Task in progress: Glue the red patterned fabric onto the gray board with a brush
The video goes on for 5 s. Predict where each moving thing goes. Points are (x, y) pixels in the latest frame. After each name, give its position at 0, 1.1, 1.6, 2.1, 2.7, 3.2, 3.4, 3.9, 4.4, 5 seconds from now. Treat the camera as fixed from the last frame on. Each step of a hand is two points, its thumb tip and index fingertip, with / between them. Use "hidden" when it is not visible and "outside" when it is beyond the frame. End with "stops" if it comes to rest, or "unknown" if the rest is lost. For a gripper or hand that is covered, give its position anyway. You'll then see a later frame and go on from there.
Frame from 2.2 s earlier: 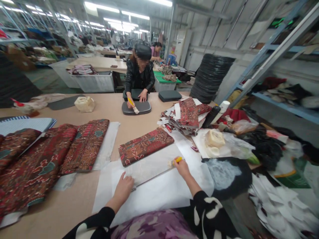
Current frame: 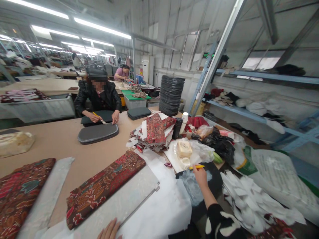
yellow-handled glue brush: (196, 167) (209, 180) (216, 169) (195, 179) (152, 194) (158, 183) (154, 182) (106, 229) outside (102, 237)
right hand: (194, 166)/(193, 169) (209, 177)/(206, 180) (214, 167)/(212, 168) (196, 173)/(195, 178) (147, 194)/(148, 195) (155, 183)/(155, 183) (155, 181)/(155, 181) (102, 232)/(101, 231) outside (103, 234)/(104, 235)

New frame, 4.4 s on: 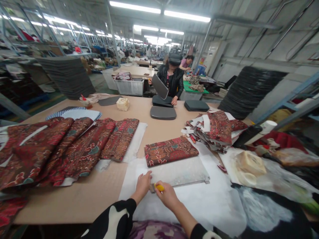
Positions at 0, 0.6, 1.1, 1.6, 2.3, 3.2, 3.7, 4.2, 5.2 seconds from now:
yellow-handled glue brush: (158, 188) (167, 184) (201, 178) (200, 178) (183, 182) (157, 186) (164, 185) (188, 180) (196, 180)
red patterned fabric with gray backing: (177, 173) (177, 173) (174, 173) (169, 167) (170, 152) (170, 152) (170, 152) (170, 152) hidden
red patterned fabric with gray backing: hidden hidden hidden (179, 174) (179, 174) (179, 174) (179, 174) (179, 174) (174, 153)
left hand: (149, 176)/(152, 172) (151, 184)/(153, 183) (152, 179)/(154, 182) (156, 157)/(157, 158) (155, 165)/(156, 164) (148, 177)/(150, 173) (150, 184)/(152, 182) (151, 181)/(153, 185) (151, 149)/(151, 150)
right hand: (158, 189)/(156, 188) (168, 183)/(168, 184) (200, 177)/(198, 177) (201, 174)/(199, 177) (185, 181)/(183, 181) (158, 186)/(157, 186) (164, 184)/(163, 185) (189, 178)/(188, 178) (200, 174)/(199, 179)

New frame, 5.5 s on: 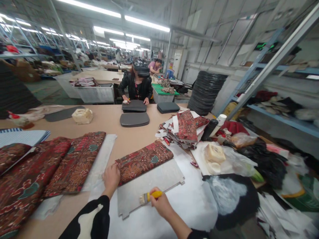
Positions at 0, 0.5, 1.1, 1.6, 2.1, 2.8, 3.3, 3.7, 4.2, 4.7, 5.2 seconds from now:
yellow-handled glue brush: (151, 197) (141, 200) (127, 213) (130, 208) (153, 192) (184, 176) (183, 178) (193, 174) (180, 180) (150, 196) (131, 211)
red patterned fabric with gray backing: (151, 186) (151, 186) (151, 186) (151, 186) (151, 186) (151, 185) (153, 181) (147, 172) (144, 161) stops
left hand: (117, 168)/(118, 166) (121, 200)/(124, 195) (117, 199)/(122, 193) (118, 202)/(124, 195) (121, 209)/(125, 207) (122, 202)/(126, 203) (131, 177)/(131, 178) (124, 166)/(125, 166) (122, 180)/(123, 177) (121, 202)/(126, 197) (119, 198)/(122, 193)
right hand: (153, 195)/(152, 193) (141, 200)/(140, 200) (126, 215)/(124, 214) (130, 206)/(130, 207) (155, 190)/(154, 192) (184, 173)/(185, 175) (180, 176)/(180, 178) (193, 171)/(191, 176) (178, 181)/(176, 181) (150, 197)/(148, 198) (129, 212)/(128, 212)

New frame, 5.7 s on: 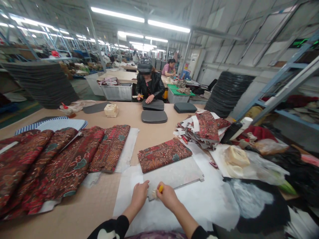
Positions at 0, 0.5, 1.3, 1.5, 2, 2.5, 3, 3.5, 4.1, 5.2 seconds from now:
yellow-handled glue brush: (159, 191) (171, 186) (192, 175) (198, 174) (202, 171) (215, 175) (195, 178) (170, 186) (162, 196) (195, 177)
red patterned fabric with gray backing: (173, 175) (173, 175) (173, 175) (173, 175) (178, 173) (172, 159) (166, 153) (164, 155) stops
left hand: (146, 186)/(149, 182) (149, 193)/(151, 193) (149, 190)/(151, 195) (150, 190)/(151, 195) (151, 182)/(152, 185) (149, 155)/(148, 157) (151, 169)/(152, 166) (145, 193)/(148, 186) (137, 190)/(139, 186) (148, 192)/(150, 194)
right hand: (158, 190)/(157, 190) (173, 184)/(172, 185) (194, 174)/(194, 174) (195, 174)/(194, 175) (202, 170)/(202, 171) (217, 170)/(215, 175) (197, 178)/(194, 179) (173, 185)/(171, 186) (159, 194)/(158, 195) (189, 178)/(187, 178)

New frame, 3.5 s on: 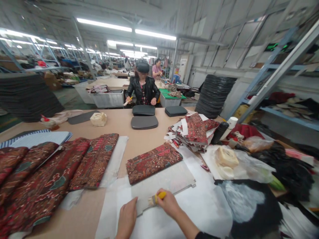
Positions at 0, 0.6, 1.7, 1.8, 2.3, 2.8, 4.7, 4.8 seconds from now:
yellow-handled glue brush: (158, 197) (149, 210) (184, 184) (160, 196) (186, 179) (198, 180) (160, 198) (163, 195)
red patterned fabric with gray backing: (162, 185) (162, 185) (162, 185) (162, 185) (161, 185) (164, 184) (153, 162) (153, 162)
left hand: (133, 207)/(136, 198) (123, 205)/(127, 200) (135, 206)/(139, 207) (136, 205)/(140, 208) (136, 201)/(140, 202) (139, 186)/(141, 186) (139, 211)/(140, 205) (138, 211)/(139, 205)
right hand: (161, 195)/(159, 196) (146, 207)/(145, 209) (178, 185)/(176, 185) (163, 196)/(161, 195) (188, 178)/(187, 179) (194, 177)/(194, 179) (162, 196)/(160, 196) (167, 193)/(165, 193)

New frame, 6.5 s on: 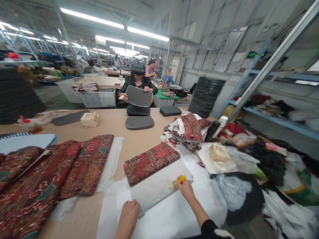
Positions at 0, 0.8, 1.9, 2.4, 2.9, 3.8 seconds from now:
yellow-handled glue brush: (179, 181) (181, 183) (191, 184) (194, 180) (175, 189) (147, 204)
red patterned fabric with gray backing: (160, 185) (162, 185) (153, 163) stops
left hand: (136, 210)/(140, 209) (138, 198)/(140, 200) (128, 166)/(129, 167) (137, 204)/(141, 199) (132, 208)/(136, 197) (134, 206)/(136, 196)
right hand: (178, 181)/(176, 183) (182, 182)/(180, 182) (191, 178)/(192, 182) (189, 180)/(187, 181) (170, 191)/(169, 192) (147, 205)/(146, 206)

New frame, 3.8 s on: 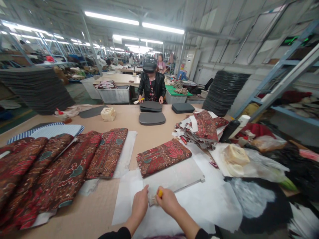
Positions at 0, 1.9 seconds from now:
left hand: (145, 194)/(147, 186) (150, 194)/(152, 197)

